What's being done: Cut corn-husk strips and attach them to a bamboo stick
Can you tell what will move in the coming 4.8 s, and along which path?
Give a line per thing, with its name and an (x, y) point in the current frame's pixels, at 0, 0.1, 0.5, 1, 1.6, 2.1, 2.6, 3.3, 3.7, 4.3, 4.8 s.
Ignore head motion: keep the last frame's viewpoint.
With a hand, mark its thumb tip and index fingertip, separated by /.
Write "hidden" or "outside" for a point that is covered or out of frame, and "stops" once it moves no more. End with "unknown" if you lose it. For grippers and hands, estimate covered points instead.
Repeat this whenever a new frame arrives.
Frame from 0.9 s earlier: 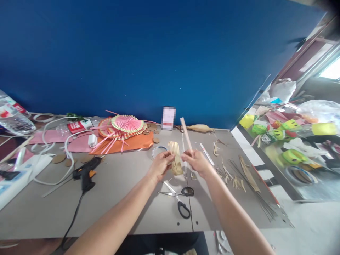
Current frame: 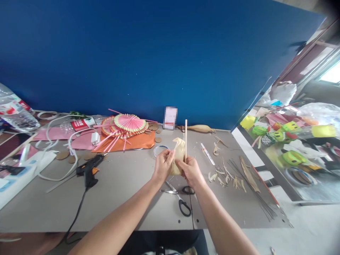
bamboo stick: (186, 140) (187, 140) (188, 138) (275, 147) (230, 121) (198, 129) (192, 133) (179, 146) (178, 146) (181, 147) (166, 156)
pale corn husk piece: (178, 156) (180, 154) (183, 156) (241, 146) (218, 135) (193, 145) (186, 153) (177, 152) (174, 153) (176, 152) (179, 150)
left hand: (174, 152)/(175, 159) (178, 155)/(177, 159) (179, 155)/(180, 158) (174, 150)/(173, 153) (179, 160)/(179, 163) (189, 159)/(187, 159) (183, 166)/(182, 170) (180, 168)/(177, 166) (175, 161)/(177, 166) (178, 161)/(181, 165) (176, 164)/(177, 167)
right hand: (175, 158)/(178, 161) (176, 158)/(178, 161) (179, 157)/(181, 160) (232, 147)/(229, 146) (214, 132)/(216, 135) (189, 145)/(185, 146) (185, 148)/(181, 149) (177, 162)/(180, 166) (176, 164)/(180, 169) (173, 167)/(175, 173) (178, 167)/(171, 161)

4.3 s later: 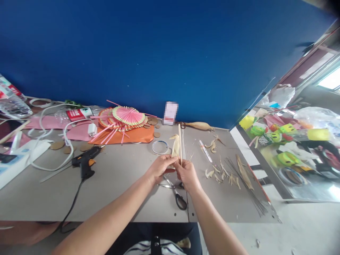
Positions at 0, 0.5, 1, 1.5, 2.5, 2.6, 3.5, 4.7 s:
bamboo stick: (181, 143) (166, 151) (166, 150) (170, 143) (177, 142) (180, 140) (179, 143) (186, 157)
black-handled scissors: (177, 191) (177, 191) (177, 191) (177, 191) (177, 191) (177, 191) (177, 191) (201, 193)
pale corn husk piece: (176, 147) (179, 145) (169, 159) (175, 152) (178, 147) (180, 147) (183, 147) (175, 169)
left hand: (177, 156)/(180, 161) (176, 159)/(176, 163) (173, 165)/(176, 167) (172, 163)/(174, 166) (169, 164)/(172, 163) (170, 168)/(172, 164) (177, 166)/(174, 158) (161, 184)/(162, 176)
right hand: (172, 162)/(174, 168) (177, 162)/(171, 157) (179, 161)/(172, 155) (183, 151)/(181, 153) (170, 156)/(170, 159) (172, 154)/(173, 157) (176, 156)/(173, 160) (199, 205)/(200, 201)

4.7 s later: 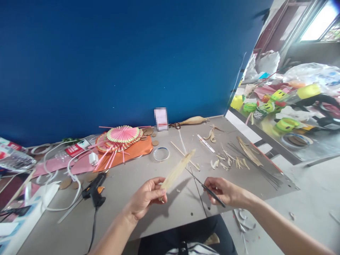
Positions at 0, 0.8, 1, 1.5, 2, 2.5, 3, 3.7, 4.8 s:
black-handled scissors: (205, 187) (201, 184) (197, 200) (187, 205) (188, 152) (191, 149) stops
pale corn husk piece: (177, 171) (156, 184) (158, 175) (161, 170) (160, 157) (161, 151) (170, 151) (160, 157) (174, 156)
left hand: (166, 190)/(167, 182) (150, 198)/(153, 191) (152, 187)/(153, 184) (157, 177)/(159, 174) (163, 164)/(162, 161) (166, 156)/(165, 157) (171, 162)/(171, 163) (153, 164)/(151, 168) (172, 169)/(173, 168)
right hand: (209, 199)/(210, 194) (205, 189)/(212, 191) (205, 205)/(208, 201) (200, 208)/(200, 202) (193, 156)/(194, 155) (177, 150)/(179, 151) (173, 159)/(174, 162) (189, 148)/(188, 149) (176, 150)/(177, 157)

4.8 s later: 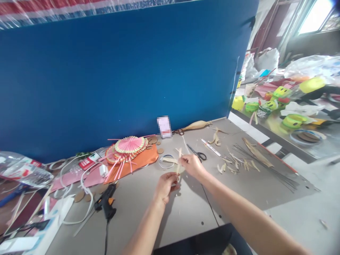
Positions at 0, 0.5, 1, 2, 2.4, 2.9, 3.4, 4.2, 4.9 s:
bamboo stick: (187, 160) (186, 159) (169, 163) (173, 160) (173, 151) (178, 149) (186, 148) stops
black-handled scissors: (197, 154) (197, 154) (197, 154) (197, 154) (197, 154) (197, 154) (197, 154) (183, 185) (188, 188)
pale corn husk piece: (179, 163) (177, 159) (180, 157) (180, 167) (178, 165) (167, 165) (162, 166) stops
left hand: (178, 177)/(179, 175) (177, 171)/(177, 171) (179, 171)/(180, 172) (179, 175)/(179, 175) (177, 174)/(176, 176) (169, 177)/(169, 175) (172, 175)/(171, 175) (168, 172)/(169, 173) (169, 172)/(169, 173)
right hand: (181, 157)/(182, 163) (195, 165)/(194, 165) (183, 171)/(178, 164) (186, 164)/(179, 159) (186, 154)/(180, 151) (184, 153)/(180, 152) (203, 160)/(203, 155) (193, 191)/(192, 191) (191, 195)/(195, 192)

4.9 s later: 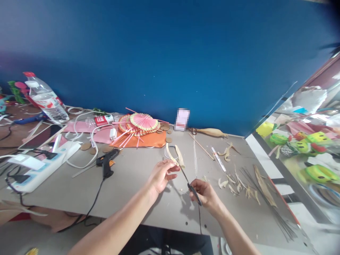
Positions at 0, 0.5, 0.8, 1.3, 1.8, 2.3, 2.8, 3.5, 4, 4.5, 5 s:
black-handled scissors: (191, 187) (192, 187) (194, 187) (196, 186) stops
pale corn husk piece: (170, 154) (171, 155) (172, 154) (173, 148) (174, 148) (177, 150) (175, 148) (177, 150) (178, 150) (177, 151) (181, 153)
left hand: (176, 164)/(175, 164) (177, 163)/(176, 165) (179, 163)/(177, 165) (182, 161)/(180, 164) (182, 162)/(181, 165) (183, 163)/(182, 166) (182, 159)/(183, 163) (182, 159)/(185, 164) (183, 160)/(185, 165) (183, 161)/(185, 167) (185, 164)/(186, 169)
right hand: (188, 194)/(192, 193) (189, 194)/(194, 194) (191, 194)/(196, 195) (193, 193)/(198, 193) (194, 193)/(199, 194) (193, 192)/(199, 193) (193, 193)/(200, 193) (194, 190)/(200, 193) stops

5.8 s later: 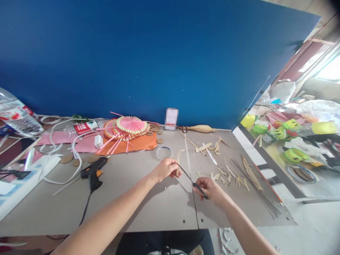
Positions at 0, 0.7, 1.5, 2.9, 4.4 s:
left hand: (178, 168)/(178, 171) (178, 167)/(178, 167) (178, 165)/(179, 168) (175, 164)/(175, 167) (174, 163)/(171, 159)

